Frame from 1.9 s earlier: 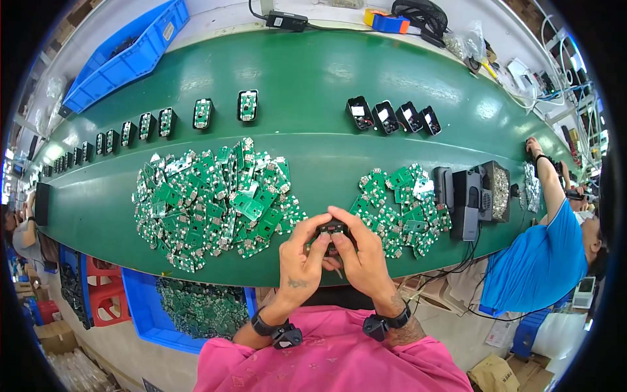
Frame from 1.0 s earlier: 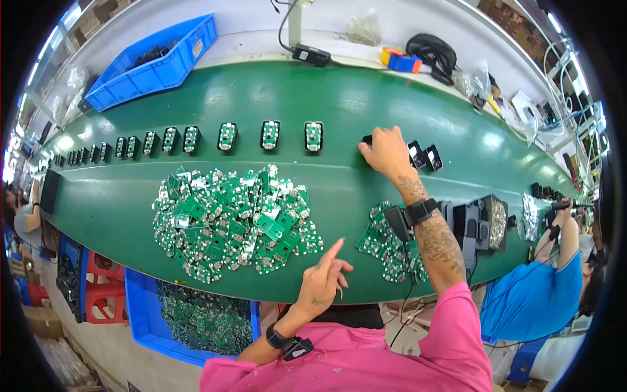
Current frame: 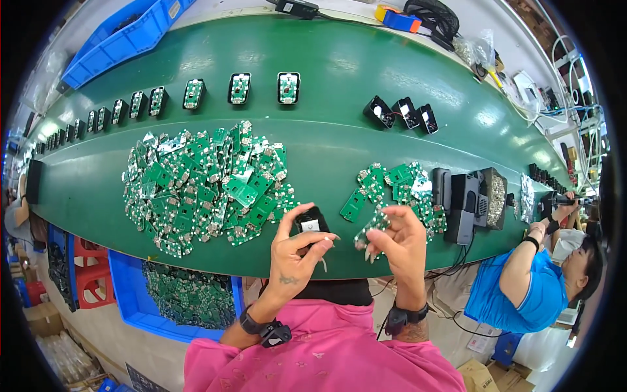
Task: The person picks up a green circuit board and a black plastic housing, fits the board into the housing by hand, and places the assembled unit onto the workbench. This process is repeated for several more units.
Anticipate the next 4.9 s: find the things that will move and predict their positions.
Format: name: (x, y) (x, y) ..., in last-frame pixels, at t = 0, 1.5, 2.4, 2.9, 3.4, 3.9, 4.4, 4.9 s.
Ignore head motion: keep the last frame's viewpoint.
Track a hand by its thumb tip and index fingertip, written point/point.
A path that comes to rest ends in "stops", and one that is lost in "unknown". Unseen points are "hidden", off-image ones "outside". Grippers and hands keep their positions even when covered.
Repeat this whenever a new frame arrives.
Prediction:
black plastic housing: (312, 223) (328, 221) (334, 223) (332, 222) (331, 217) (312, 206) (351, 226) (332, 237)
green circuit board: (372, 231) (333, 230) (336, 236) (332, 237) (334, 229) (318, 211) (357, 241) (335, 241)
left hand: (323, 243)/(330, 237) (333, 237)/(326, 203) (326, 244)/(341, 214) (326, 243)/(336, 211) (325, 237)/(333, 210) (311, 219)/(301, 186) (344, 242)/(351, 215) (326, 249)/(330, 223)
right hand: (369, 232)/(379, 214) (341, 234)/(347, 231) (339, 247)/(343, 247) (339, 247)/(342, 248) (338, 235)/(340, 237) (337, 218)/(343, 211) (376, 246)/(370, 249) (340, 250)/(338, 247)

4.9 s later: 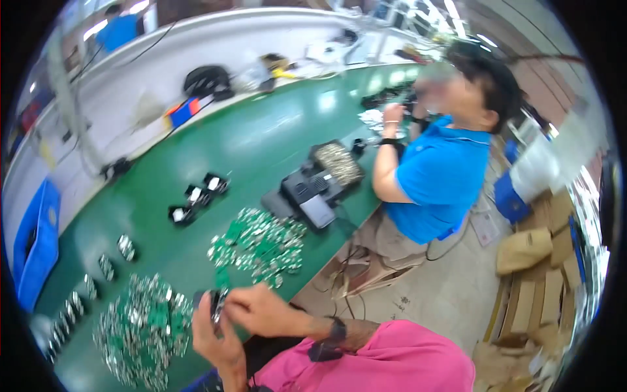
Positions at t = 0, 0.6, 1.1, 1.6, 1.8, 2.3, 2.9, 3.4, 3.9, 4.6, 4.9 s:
black plastic housing: (208, 303) (224, 309) (225, 309) (219, 303) (225, 302) (221, 311) (166, 233) (135, 233) stops
black plastic housing: (181, 215) (181, 215) (181, 215) (181, 215) (181, 215) (181, 215) (181, 215) (189, 243) (199, 273) (200, 309) (197, 287)
green circuit board: (218, 304) (229, 311) (231, 311) (221, 303) (226, 302) (222, 310) (167, 233) (135, 232) stops
left hand: (221, 313)/(205, 295) (236, 319)/(206, 294) (232, 317)/(212, 292) (219, 316)/(202, 291) (223, 316)/(207, 293) (209, 310)/(202, 299) (224, 300)/(209, 290) (224, 307)/(220, 302) (224, 301)/(202, 288) (212, 313)/(204, 303) (222, 299)/(221, 299)
right hand: (228, 308)/(230, 307) (234, 299)/(236, 298) (232, 305)/(242, 305) (227, 309)/(239, 312) (229, 304)/(244, 307) (224, 309)/(212, 291) (173, 229)/(169, 218) (152, 224)/(160, 213) (205, 283)/(205, 260) (226, 289)/(226, 284) (251, 271)/(239, 255)

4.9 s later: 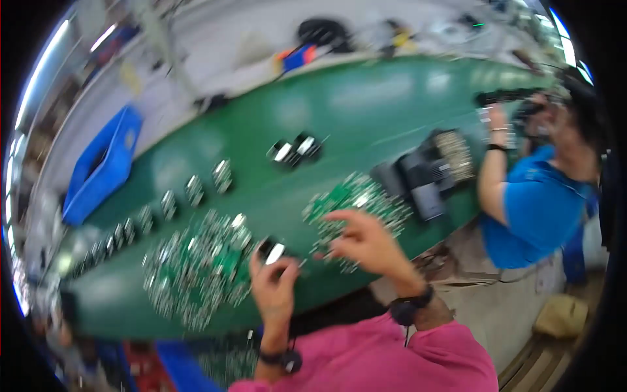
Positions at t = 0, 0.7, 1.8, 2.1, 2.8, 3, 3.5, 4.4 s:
black plastic housing: (271, 253) (305, 243) (324, 247) (330, 248) (327, 250) (329, 250) (326, 252) (320, 247)
green circuit board: (331, 245) (328, 261) (328, 256) (330, 254) (331, 249) (333, 251) (327, 258) (325, 253)
left hand: (292, 267)/(291, 267) (317, 265)/(318, 262) (329, 262)/(318, 235) (335, 263)/(324, 237) (331, 260)/(321, 238) (332, 263)/(322, 238) (330, 264)/(319, 237) (322, 262)/(312, 237)
right hand: (333, 248)/(325, 228) (336, 256)/(336, 256) (330, 263)/(325, 256) (331, 258)/(324, 252) (330, 262)/(325, 255) (333, 264)/(326, 254) (336, 262)/(331, 253) (340, 259)/(341, 258)

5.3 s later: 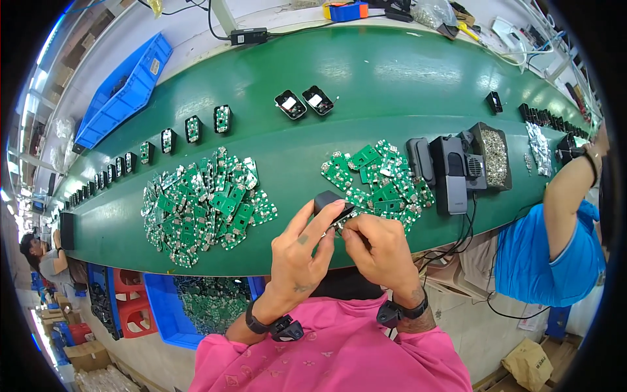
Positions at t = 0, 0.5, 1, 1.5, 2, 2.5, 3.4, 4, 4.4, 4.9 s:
black plastic housing: (332, 206) (327, 203) (315, 213) (322, 215) (318, 201) (319, 213) (268, 147) (225, 111) stops
black plastic housing: (290, 105) (290, 105) (290, 105) (290, 105) (290, 105) (290, 105) (290, 105) (278, 104) (269, 103) (296, 239)
green circuit board: (341, 220) (339, 213) (326, 214) (324, 215) (322, 212) (320, 209) (270, 146) (225, 110) stops
left hand: (328, 231)/(337, 202) (324, 226)/(332, 198) (318, 220)/(315, 192) (323, 221)/(320, 188) (319, 206)/(312, 179) (313, 213)/(310, 190) (286, 217)/(269, 195) (303, 233)/(301, 223) (302, 232)/(299, 222) (315, 260)/(292, 224)
right hand: (346, 234)/(350, 233) (343, 224)/(348, 227) (336, 217)/(342, 216) (331, 217)/(333, 223) (330, 204)/(332, 203) (325, 212)/(340, 211) (282, 144)/(278, 127) (248, 109)/(256, 88) (269, 113)/(280, 100) (298, 264)/(316, 224)

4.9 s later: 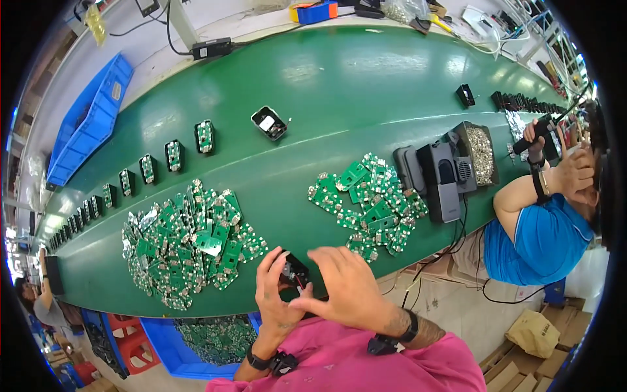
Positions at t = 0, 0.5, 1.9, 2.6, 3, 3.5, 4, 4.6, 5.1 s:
black plastic housing: (293, 271) (292, 265) (303, 234) (318, 236) (313, 236) (314, 238) (322, 238) (310, 233) (301, 240)
green circuit board: hidden hidden (324, 252) (316, 249) (313, 252) (319, 260) (328, 258) (316, 248) (305, 256)
left hand: (314, 287)/(285, 255) (300, 276)/(294, 265) (306, 257)/(314, 230) (317, 247)/(305, 214) (316, 248)/(304, 217) (312, 254)/(300, 219) (315, 256)/(316, 226) (309, 248)/(303, 221) (310, 256)/(291, 219)
right hand: (299, 296)/(311, 254) (307, 263)/(308, 252) (331, 250)/(329, 234) (315, 249)/(313, 240) (317, 249)/(317, 245) (328, 260)/(331, 257) (334, 259)/(337, 257) (323, 250)/(330, 252) (318, 239)/(321, 238)

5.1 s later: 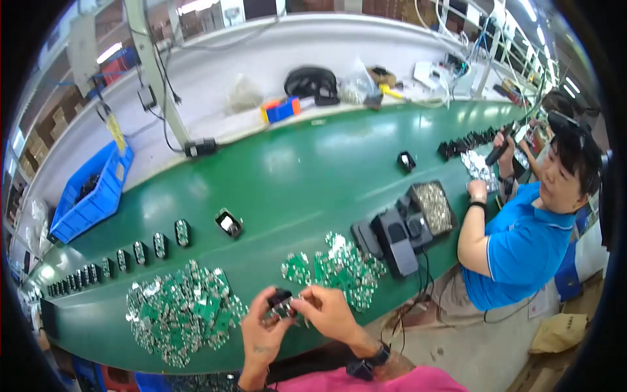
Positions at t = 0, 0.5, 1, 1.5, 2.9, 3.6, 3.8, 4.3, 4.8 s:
black plastic housing: (278, 302) (288, 304) (286, 302) (283, 308) (257, 205) (241, 210) stops
black plastic housing: (228, 223) (228, 223) (228, 223) (228, 223) (228, 223) (261, 328) (272, 323) (269, 327) (269, 317)
green circuit board: (280, 312) (289, 309) (288, 303) (284, 309) (256, 204) (241, 210) stops
green circuit board: hidden hidden hidden hidden hidden (299, 264) (299, 264) (302, 266) (287, 311)
left hand: (291, 317)/(273, 288) (284, 310)/(272, 285) (270, 311)/(261, 282) (265, 303)/(263, 292) (272, 317)/(270, 310) (276, 338)/(254, 315) (295, 342)/(275, 318) (278, 334)/(280, 333) (283, 321)/(285, 316)
right hand: (294, 302)/(299, 303) (284, 311)/(294, 314) (289, 307)/(297, 312) (289, 307)/(294, 302) (257, 202)/(258, 192) (285, 344)/(262, 316) (299, 346)/(289, 328) (302, 283)/(307, 271) (301, 324)/(292, 307)

